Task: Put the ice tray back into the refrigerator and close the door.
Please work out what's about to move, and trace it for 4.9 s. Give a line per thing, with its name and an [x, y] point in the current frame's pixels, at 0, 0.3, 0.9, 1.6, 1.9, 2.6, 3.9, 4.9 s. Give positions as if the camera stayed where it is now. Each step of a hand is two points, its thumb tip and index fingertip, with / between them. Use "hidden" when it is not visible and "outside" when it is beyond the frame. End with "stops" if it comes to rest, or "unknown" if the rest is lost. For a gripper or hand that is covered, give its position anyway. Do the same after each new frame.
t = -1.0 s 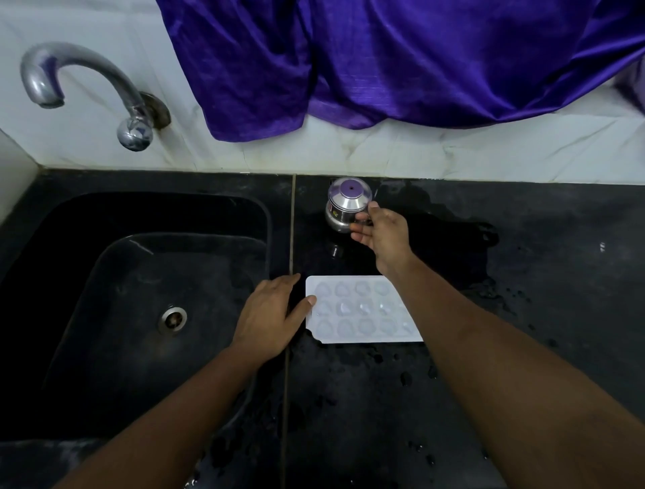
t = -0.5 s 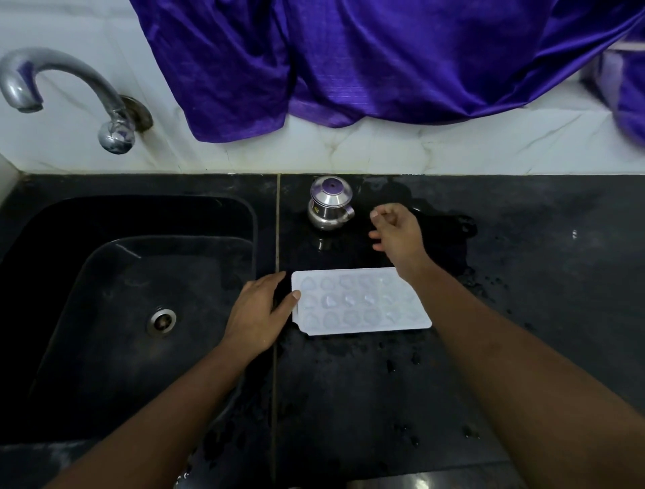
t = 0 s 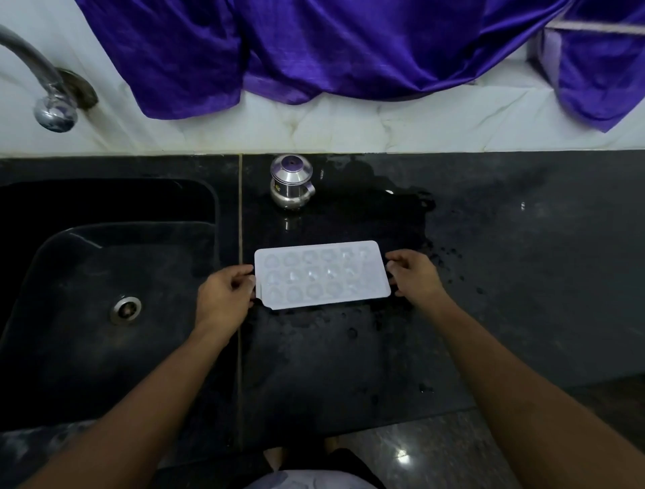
white plastic ice tray: [321, 274] [321, 275] [296, 306] outside outside hidden hidden hidden
left hand: [247, 278]/[248, 267] [248, 289]/[256, 280] [225, 374]/[232, 358] outside outside unknown
right hand: [394, 262]/[388, 257] [386, 266]/[375, 263] [345, 260]/[334, 257] [203, 463]/[184, 476] outside unknown

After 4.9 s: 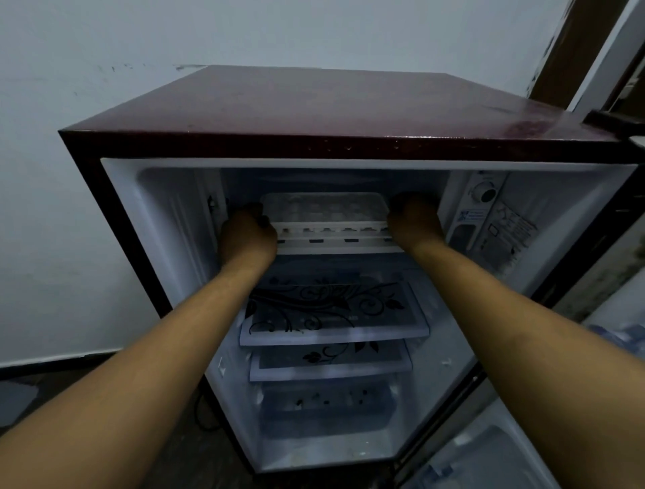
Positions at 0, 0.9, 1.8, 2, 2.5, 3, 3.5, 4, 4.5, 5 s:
maroon refrigerator door: [574, 403] [574, 403] [574, 403] [574, 403] [574, 403] outside outside outside outside [372, 402]
left hand: [259, 217]/[256, 200] [308, 259]/[271, 212] [370, 483]/[322, 393] outside unknown
right hand: [398, 213]/[390, 216] [354, 241]/[381, 207] outside/[460, 443] outside unknown

